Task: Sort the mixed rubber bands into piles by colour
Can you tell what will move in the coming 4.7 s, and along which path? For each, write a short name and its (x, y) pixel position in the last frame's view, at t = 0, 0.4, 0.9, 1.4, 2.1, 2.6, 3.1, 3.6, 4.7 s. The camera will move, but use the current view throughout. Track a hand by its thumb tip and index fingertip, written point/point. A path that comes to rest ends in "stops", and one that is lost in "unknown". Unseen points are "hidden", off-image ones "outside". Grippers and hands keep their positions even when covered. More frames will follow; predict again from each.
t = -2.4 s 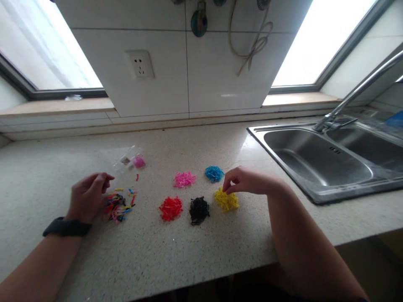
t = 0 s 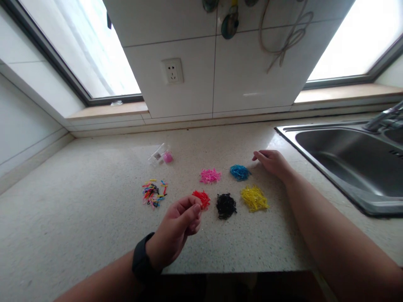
blue rubber band: hidden hidden hidden hidden hidden (164, 183) (164, 183) (164, 183) (240, 150)
left hand: (201, 206)/(198, 211) (200, 210)/(199, 211) (201, 211)/(199, 212) (194, 202)/(194, 202) (160, 173)/(164, 177) (138, 163)/(142, 166) (141, 163)/(146, 167) stops
right hand: (254, 153)/(254, 161) (255, 153)/(254, 160) (254, 153)/(253, 160) (254, 153)/(253, 159) (254, 153)/(253, 160) (254, 155)/(252, 161) (206, 166)/(205, 168) (164, 186)/(170, 181) (241, 155)/(241, 156)

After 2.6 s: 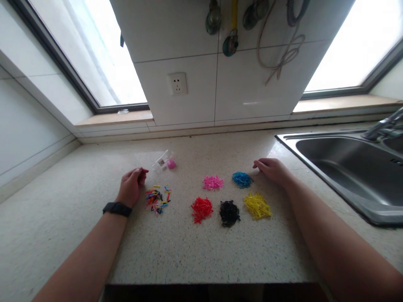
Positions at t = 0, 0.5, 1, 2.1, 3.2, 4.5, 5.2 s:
blue rubber band: (167, 189) (167, 189) (167, 189) (242, 158) (245, 175) hidden hidden
yellow rubber band: hidden hidden hidden hidden hidden (167, 188) (199, 201)
left hand: (143, 169)/(146, 172) (145, 169)/(150, 173) (146, 170)/(150, 173) (146, 170)/(150, 173) (147, 170)/(150, 174) (167, 187)/(167, 187) (199, 195)/(199, 194)
right hand: (255, 163)/(254, 168) (209, 173)/(208, 175) (167, 192)/(173, 187) (243, 162)/(243, 163) (248, 175)/(249, 176) (253, 162)/(253, 165) (250, 158)/(250, 162)

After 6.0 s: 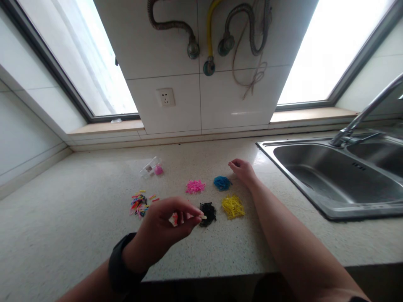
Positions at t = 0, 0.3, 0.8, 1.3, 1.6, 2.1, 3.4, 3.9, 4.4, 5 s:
yellow rubber band: (203, 216) (205, 221) (229, 204) (226, 205) hidden hidden hidden hidden hidden hidden
pink rubber band: hidden hidden hidden hidden hidden hidden hidden (142, 211) (142, 202) (184, 183)
left hand: (198, 220)/(199, 216) (198, 222)/(203, 219) (229, 209)/(230, 207) (222, 207)/(223, 205) (149, 175)/(151, 175) (119, 171)/(123, 175) (129, 170)/(132, 173) (129, 170)/(134, 173) stops
right hand: (229, 163)/(230, 167) (229, 163)/(230, 167) (230, 163)/(230, 166) (229, 163)/(230, 167) (229, 163)/(230, 167) (226, 163)/(227, 164) (138, 209)/(144, 205) (144, 209)/(145, 206) (145, 206)/(144, 204) (183, 183)/(187, 181)

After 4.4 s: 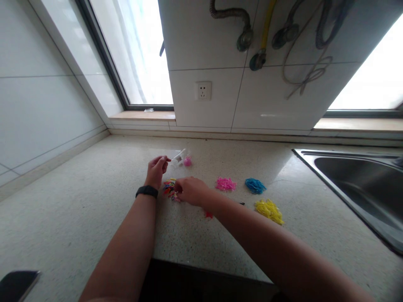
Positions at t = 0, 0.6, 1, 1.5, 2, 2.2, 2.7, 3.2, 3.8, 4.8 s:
pink rubber band: (176, 190) (226, 179) (244, 179) (246, 183) (235, 182) (231, 183) hidden hidden hidden hidden
pink rubber band: hidden hidden hidden hidden hidden hidden hidden hidden (181, 187) (227, 162)
left hand: (167, 157)/(169, 162) (167, 159)/(170, 162) (168, 159)/(170, 163) (169, 160)/(171, 163) (170, 160)/(172, 164) (173, 161)/(175, 165) (178, 164)/(180, 169) (181, 185)/(180, 186) (182, 185)/(181, 187) (228, 163)/(219, 174)
right hand: (178, 195)/(177, 193) (227, 179)/(227, 177) (249, 180)/(250, 179) (249, 182)/(250, 182) (237, 182)/(236, 183) (233, 182)/(234, 184) (241, 179)/(240, 181) (245, 176)/(245, 178) stops

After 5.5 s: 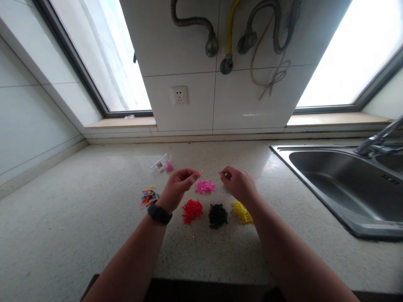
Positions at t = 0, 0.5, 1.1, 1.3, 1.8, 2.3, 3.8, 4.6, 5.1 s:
pink rubber band: (201, 173) (201, 185) hidden hidden hidden hidden hidden hidden hidden
red rubber band: (166, 196) (166, 196) (166, 196) (166, 196) (166, 196) (166, 195) (229, 168) (222, 179) (217, 188)
left hand: (199, 176)/(199, 178) (202, 185)/(201, 186) (188, 183)/(190, 188) (164, 183)/(167, 186) (138, 170)/(143, 173) (141, 170)/(146, 174) (142, 171)/(146, 174) stops
right hand: (222, 173)/(222, 176) (222, 174)/(221, 177) (222, 174)/(221, 177) (220, 176)/(220, 178) (201, 187)/(200, 188) (170, 196)/(173, 195) (228, 171)/(228, 173) (224, 183)/(224, 184) (219, 191)/(222, 190)

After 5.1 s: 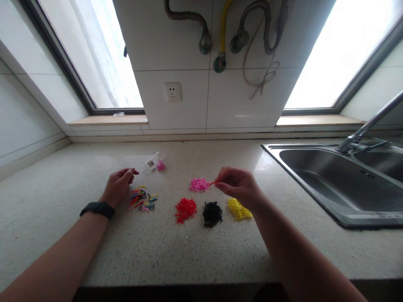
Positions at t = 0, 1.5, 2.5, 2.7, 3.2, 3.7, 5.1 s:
red rubber band: (212, 183) (191, 203) hidden hidden hidden hidden hidden
yellow rubber band: hidden hidden (141, 188) (140, 187) (168, 183) (204, 209) hidden
left hand: (134, 170)/(137, 174) (137, 170)/(141, 174) (142, 185)/(142, 186) (142, 185)/(140, 186) (167, 183)/(167, 184) (200, 217)/(196, 218) (207, 194)/(202, 196)
right hand: (215, 186)/(217, 185) (196, 202)/(202, 204) (229, 163)/(228, 169) (236, 159)/(233, 165) stops

